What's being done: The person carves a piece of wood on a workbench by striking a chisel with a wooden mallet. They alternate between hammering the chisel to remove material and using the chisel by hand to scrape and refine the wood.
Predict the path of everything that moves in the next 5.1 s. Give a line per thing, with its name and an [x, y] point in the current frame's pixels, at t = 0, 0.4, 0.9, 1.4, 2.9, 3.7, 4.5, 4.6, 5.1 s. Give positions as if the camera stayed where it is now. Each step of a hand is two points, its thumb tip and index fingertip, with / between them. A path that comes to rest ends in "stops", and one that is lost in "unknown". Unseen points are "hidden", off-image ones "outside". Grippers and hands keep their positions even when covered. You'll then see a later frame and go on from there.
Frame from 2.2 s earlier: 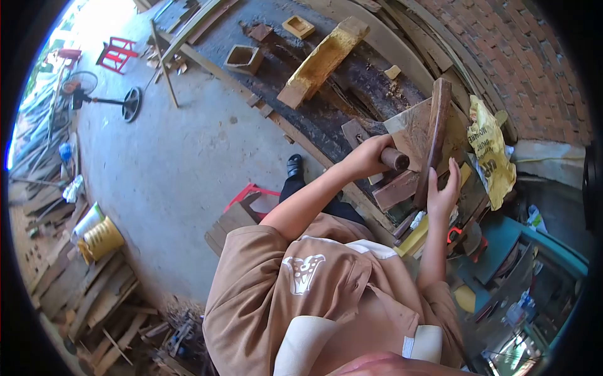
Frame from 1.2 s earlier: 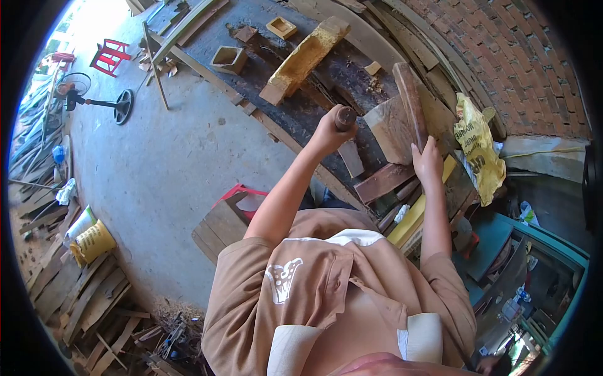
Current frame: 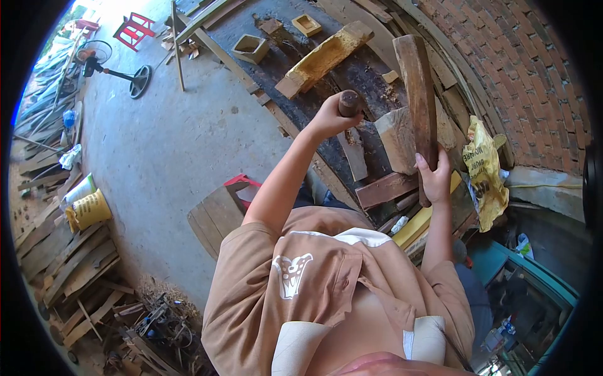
wooden-handled chisel: [350, 103] [349, 109] [353, 114] [351, 120] [359, 121] [355, 123] [351, 122] stops
long wooden mallet club: [422, 111] [414, 108] [382, 100] [366, 110] [375, 102] [371, 112] [416, 103] [416, 113] [432, 126]
left hand: [363, 118]/[358, 110] [359, 121]/[357, 116] [360, 129]/[360, 123] [360, 133]/[364, 124] [364, 138]/[367, 124] [364, 136]/[364, 126] [357, 136]/[357, 129] stops
right hand: [418, 155]/[426, 142] [415, 153]/[423, 140] [402, 167]/[412, 146] [399, 162]/[408, 142] [404, 161]/[412, 135] [404, 162]/[411, 137] [433, 142]/[443, 128] [434, 145]/[444, 131] [348, 159]/[359, 133]

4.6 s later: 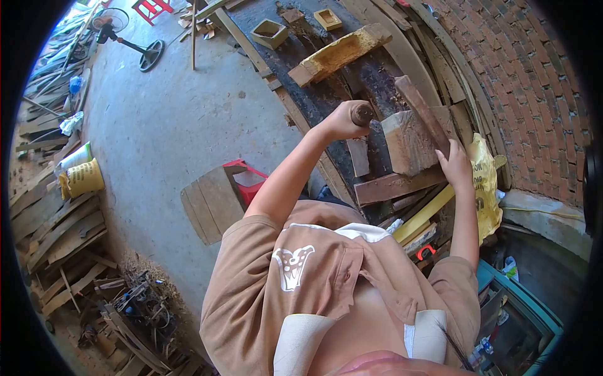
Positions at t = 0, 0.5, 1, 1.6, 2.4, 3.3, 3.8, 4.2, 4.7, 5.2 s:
wooden-handled chisel: [361, 115] [360, 115] [315, 114] [298, 142] [281, 114] [286, 113] [287, 112] [297, 107] [319, 97] [324, 97]
long wooden mallet club: [425, 117] [440, 129] [440, 129] [440, 129] [440, 129] [440, 129] [440, 129] [439, 118] [432, 108] [366, 97]
small flat wooden workpiece: [358, 152] [358, 150] [355, 141] [352, 131] [331, 111] [335, 121] stops
left hand: [366, 129]/[366, 123] [364, 129]/[364, 122] [325, 122]/[324, 112] [289, 139]/[296, 133] [276, 108]/[281, 103] [297, 107]/[293, 104] [301, 106]/[297, 103] [317, 105]/[309, 101] [335, 100]/[322, 96] [336, 101]/[325, 94]
right hand: [438, 149]/[449, 138] [352, 152]/[367, 128] unknown

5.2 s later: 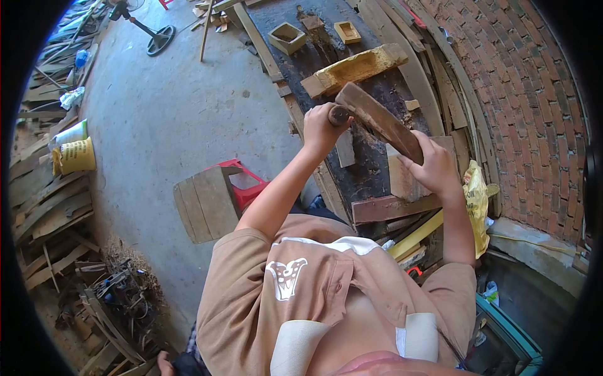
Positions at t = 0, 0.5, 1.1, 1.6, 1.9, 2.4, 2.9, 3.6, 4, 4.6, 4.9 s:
wooden-handled chisel: [338, 115] [340, 114] [340, 112] [340, 110] [333, 111] [339, 111] [365, 139] [351, 121] [345, 112] [347, 106] [352, 109]
long wooden mallet club: [382, 122] [386, 118] [425, 116] [441, 136] [438, 160] [430, 185] stops
small flat wooden workpiece: [344, 146] [344, 146] [344, 146] [344, 146] [344, 146] [342, 134] [361, 162] stops
left hand: [349, 121]/[340, 112] [351, 120]/[342, 111] [354, 120]/[342, 112] [358, 121]/[344, 112] [349, 123]/[343, 112] [350, 127]/[348, 119] [369, 157]/[372, 150] [353, 135]/[357, 131] [347, 120]/[352, 121] [352, 99]/[355, 107] [358, 116]/[360, 116]
right hand: [404, 156]/[417, 130] [404, 163]/[415, 133] [414, 170]/[432, 140] [434, 169]/[451, 167] [430, 180]/[446, 181] [324, 153]/[348, 151] [333, 173]/[346, 185] [333, 172]/[353, 185] stops

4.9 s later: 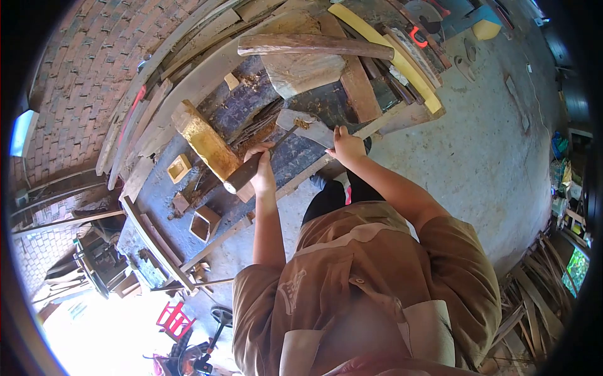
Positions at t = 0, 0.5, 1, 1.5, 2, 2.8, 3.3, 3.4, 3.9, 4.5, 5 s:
wooden-handled chisel: [258, 161] [263, 140] [269, 123] [275, 121] [252, 137] [254, 150] [255, 158] [256, 155] [255, 153] [253, 151] [252, 141]
long wooden mallet club: [316, 45] [316, 45] [316, 45] [301, 46] [280, 45] [278, 132] [267, 134] [251, 137] [266, 135] [259, 128] [257, 110]
small flat wooden workpiece: [307, 128] [307, 127] [314, 135] [310, 155] stops
left hand: [263, 152]/[263, 150] [282, 128]/[278, 129] [287, 116]/[284, 119] [294, 116]/[288, 119] [266, 124]/[259, 128] [274, 136]/[263, 129] [277, 138]/[261, 128] [276, 136]/[258, 127] [277, 133]/[261, 124] [275, 132]/[264, 125] [274, 128]/[262, 118]
right hand: [328, 152]/[338, 128] [328, 152]/[337, 128] [323, 135]/[328, 117] [317, 60]/[333, 41] [319, 68]/[334, 39] [339, 140]/[333, 105] [340, 143]/[335, 108] [326, 161]/[324, 118] [329, 147]/[328, 112] [328, 147]/[323, 109] [334, 147]/[325, 107]

